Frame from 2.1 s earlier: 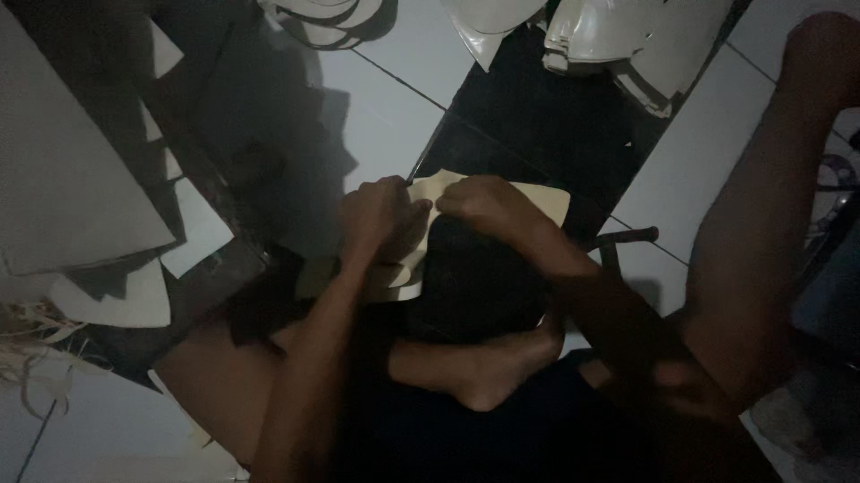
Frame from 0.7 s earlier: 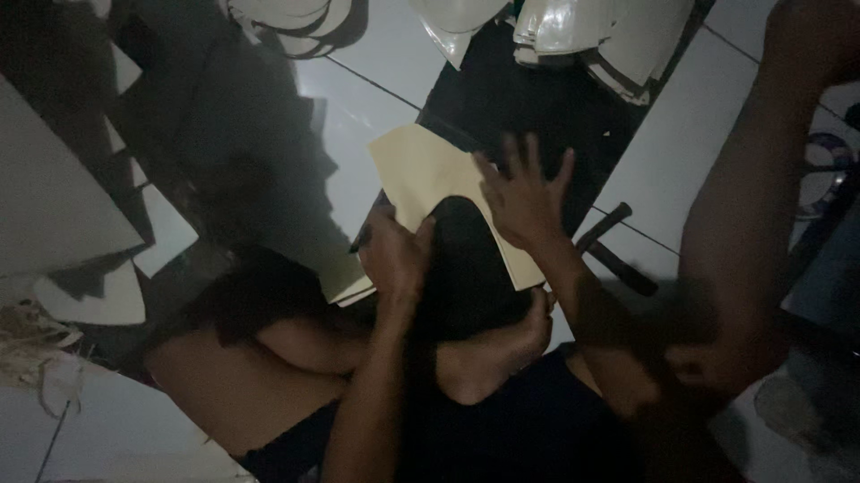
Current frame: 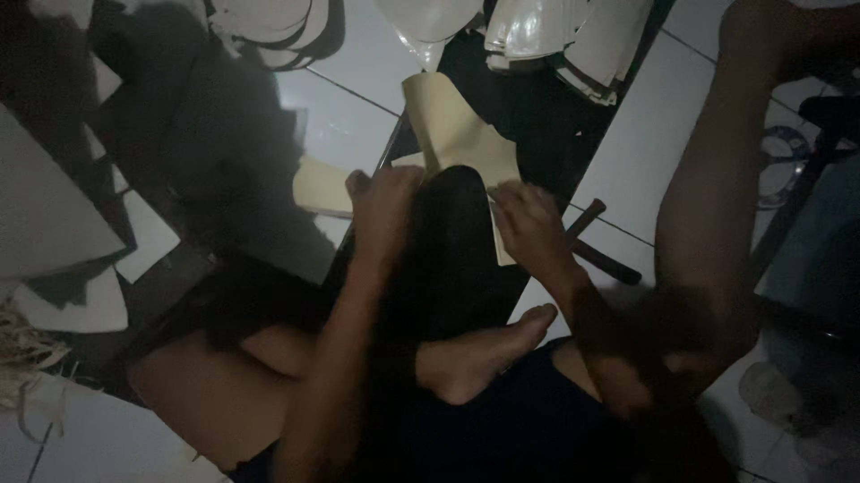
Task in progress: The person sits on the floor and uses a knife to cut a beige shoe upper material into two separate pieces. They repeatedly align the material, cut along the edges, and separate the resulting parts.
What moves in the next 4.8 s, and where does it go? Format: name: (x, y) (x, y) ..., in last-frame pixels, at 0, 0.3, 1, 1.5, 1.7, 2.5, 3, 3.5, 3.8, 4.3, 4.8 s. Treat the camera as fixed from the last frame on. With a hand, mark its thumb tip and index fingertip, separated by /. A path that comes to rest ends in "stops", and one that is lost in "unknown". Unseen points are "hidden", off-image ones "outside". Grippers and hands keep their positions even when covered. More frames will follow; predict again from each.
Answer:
beige U-shaped shoe upper: (457, 145) (470, 154) (467, 192) (470, 185) (472, 192) (464, 188) (469, 208) (478, 200) (471, 187) (466, 182) (461, 185)
left hand: (412, 190)/(419, 182) (415, 167)/(419, 153) (442, 198)/(429, 191) (440, 196)/(431, 194) (430, 213)/(430, 206) (422, 203)/(421, 197) (450, 223)/(439, 201) (453, 210)/(444, 198) (446, 199)/(432, 198) (448, 196)/(426, 200) (438, 196)/(411, 203)
right hand: (495, 213)/(491, 192) (484, 210)/(506, 184) (476, 231)/(480, 230) (466, 207)/(463, 199) (458, 203)/(453, 198) (458, 205)/(455, 198) (479, 195)/(471, 194) (468, 239)/(471, 226) (479, 226)/(463, 206) (473, 222)/(463, 197) (464, 223)/(449, 199)

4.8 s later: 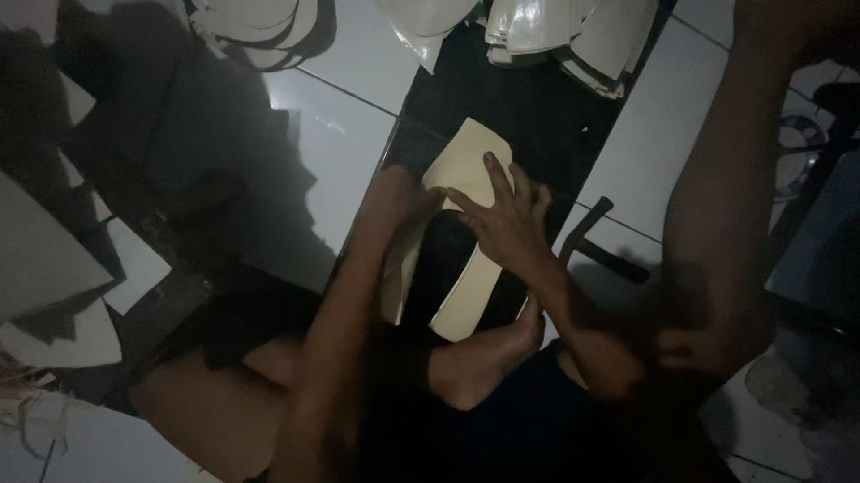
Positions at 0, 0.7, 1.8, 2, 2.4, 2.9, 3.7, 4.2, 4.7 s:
beige U-shaped shoe upper: (464, 185) (485, 242) (477, 245) (483, 239) stops
left hand: (440, 197)/(412, 203) (478, 193)/(474, 187) (456, 209)/(471, 198) (453, 207)/(472, 194) (464, 204)/(470, 194) (458, 197)/(455, 198) (452, 200)/(430, 184) (437, 187)/(432, 177) (383, 211)/(361, 187)
right hand: (467, 224)/(451, 199) (496, 221)/(497, 206) (485, 225)/(507, 205) (497, 221)/(493, 204) (509, 205)/(518, 196) (478, 227)/(475, 216) (481, 227)/(470, 203) (472, 213)/(457, 191) (477, 214)/(447, 200)

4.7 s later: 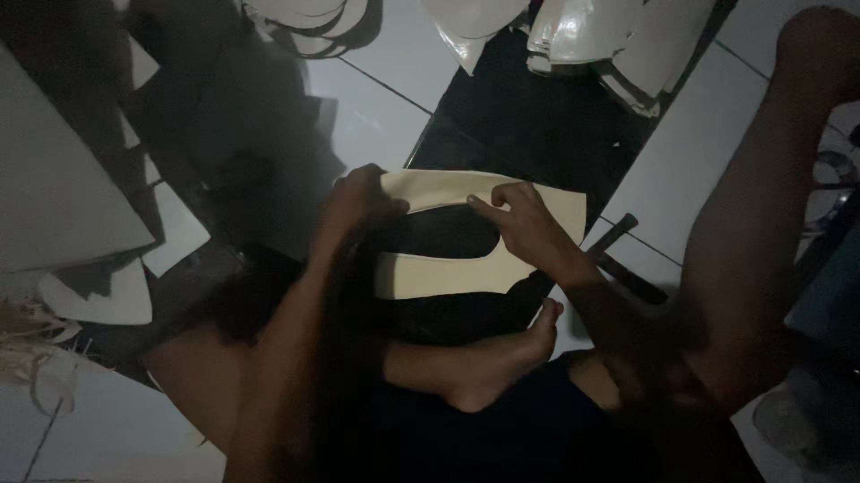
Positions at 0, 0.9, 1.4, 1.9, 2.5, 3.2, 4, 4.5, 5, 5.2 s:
beige U-shaped shoe upper: (500, 241) (477, 235) (485, 236) (502, 230) (520, 233) (517, 243) (471, 157) (466, 138) (445, 143) (444, 145)
small dark hammer: (619, 271) (619, 271) (619, 271) (619, 271) (619, 271) (619, 271) (618, 252) (507, 249) (505, 181) (491, 254)
left hand: (405, 208)/(385, 184) (400, 209)/(373, 188) (394, 213)/(367, 194) (399, 206)/(393, 210) (463, 231)/(460, 187) (419, 233)/(406, 194) (408, 220)/(394, 202) (446, 291)/(456, 265) (445, 279)/(443, 279) (442, 285)/(443, 285)
right hand: (495, 219)/(467, 203) (458, 217)/(434, 206) (439, 224)/(407, 224) (429, 230)/(408, 207) (468, 221)/(477, 186) (589, 256)/(589, 225) (598, 245)/(611, 220) (485, 241)/(481, 238) (480, 188)/(477, 180) (469, 248)/(462, 233)

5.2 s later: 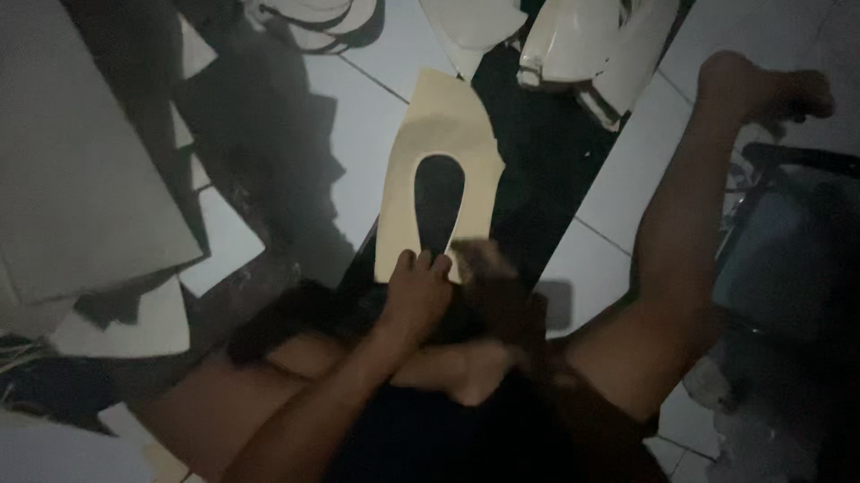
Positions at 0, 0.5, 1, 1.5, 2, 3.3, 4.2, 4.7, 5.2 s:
beige U-shaped shoe upper: (441, 150) (435, 156) (436, 149) (453, 177) (467, 205) (467, 207) (463, 210) (477, 207) (470, 207)
small dark hammer: (484, 258) (494, 169) (508, 198) (506, 253) (505, 224) (523, 206) (498, 201) (497, 245) (511, 232)
left hand: (438, 289)/(438, 289) (455, 253)/(447, 241) (463, 234)/(449, 233) (440, 243)/(435, 239) (464, 253)/(463, 239) (474, 257)/(476, 221) (458, 274)/(458, 254) (439, 286)/(438, 281) (440, 282)/(436, 278)
right hand: (468, 252)/(462, 237) (468, 166)/(466, 159) (482, 200)/(483, 190) (483, 259)/(480, 251) (484, 222)/(484, 209) (495, 210)/(489, 190) (473, 207)/(470, 195) (479, 246)/(463, 239) (486, 236)/(484, 221)

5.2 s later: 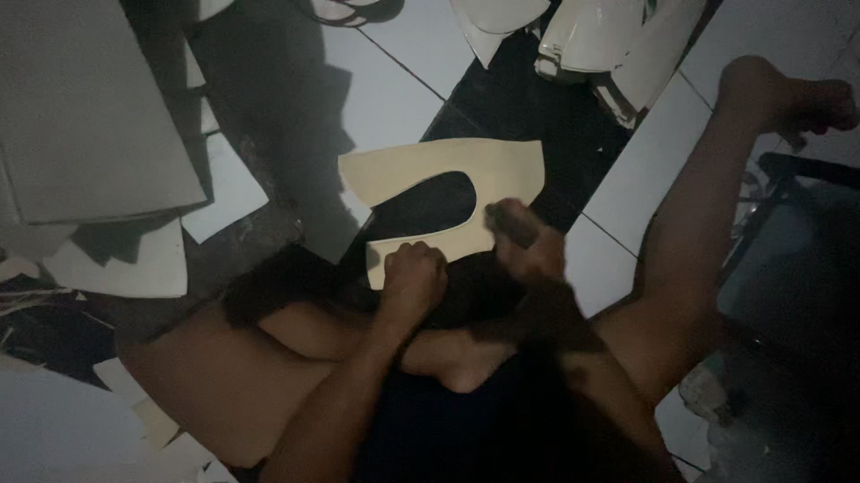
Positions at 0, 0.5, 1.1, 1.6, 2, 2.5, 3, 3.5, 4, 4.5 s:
beige U-shaped shoe upper: (477, 196) (478, 198) (471, 236) (465, 235) (473, 233) (461, 226) (454, 231) (461, 232) (455, 234) (453, 243)
small dark hammer: (513, 225) (539, 258) (525, 236) (514, 212) (512, 209) (499, 174) (497, 156) (517, 176) (513, 146) (504, 227)
left hand: (443, 269)/(438, 265) (464, 259)/(456, 219) (458, 248)/(459, 213) (473, 246)/(471, 207) (475, 240)/(465, 207) (473, 248)/(481, 207) (474, 199)/(466, 176) (487, 205)/(464, 150) (493, 210)/(471, 150) (460, 274)/(463, 226)
right hand: (494, 223)/(493, 208) (513, 249)/(511, 237) (504, 231)/(507, 224) (492, 201)/(490, 183) (493, 208)/(491, 187) (481, 167)/(482, 148) (473, 144)/(470, 132) (485, 159)/(486, 143) (487, 142)/(482, 128) (481, 234)/(482, 229)

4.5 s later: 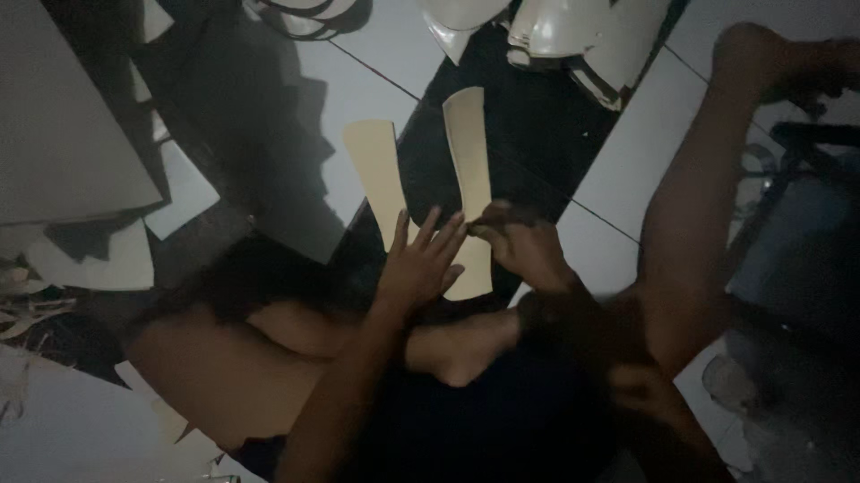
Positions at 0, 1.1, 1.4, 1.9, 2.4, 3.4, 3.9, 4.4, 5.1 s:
beige U-shaped shoe upper: (454, 241) (439, 232) (428, 240) (457, 216) (472, 204) (515, 95) outside (576, 25) (576, 25)
small dark hammer: (504, 221) (582, 241) (588, 254) (575, 248) (575, 248) (575, 248) (575, 248) (575, 248) hidden
left hand: (464, 272)/(462, 224) (440, 267)/(438, 233) (451, 273)/(427, 245) (483, 260)/(473, 230) (476, 224)/(459, 197) (403, 226)/(372, 191) (397, 238)/(360, 206) (386, 261)/(349, 228) (389, 272)/(387, 247)
right hand: (478, 230)/(480, 225) (546, 239)/(541, 213) (549, 249)/(548, 215) (543, 248)/(531, 227) (546, 255)/(529, 238) (599, 166)/(592, 124) outside (528, 107)/(541, 28) (569, 283)/(550, 252)

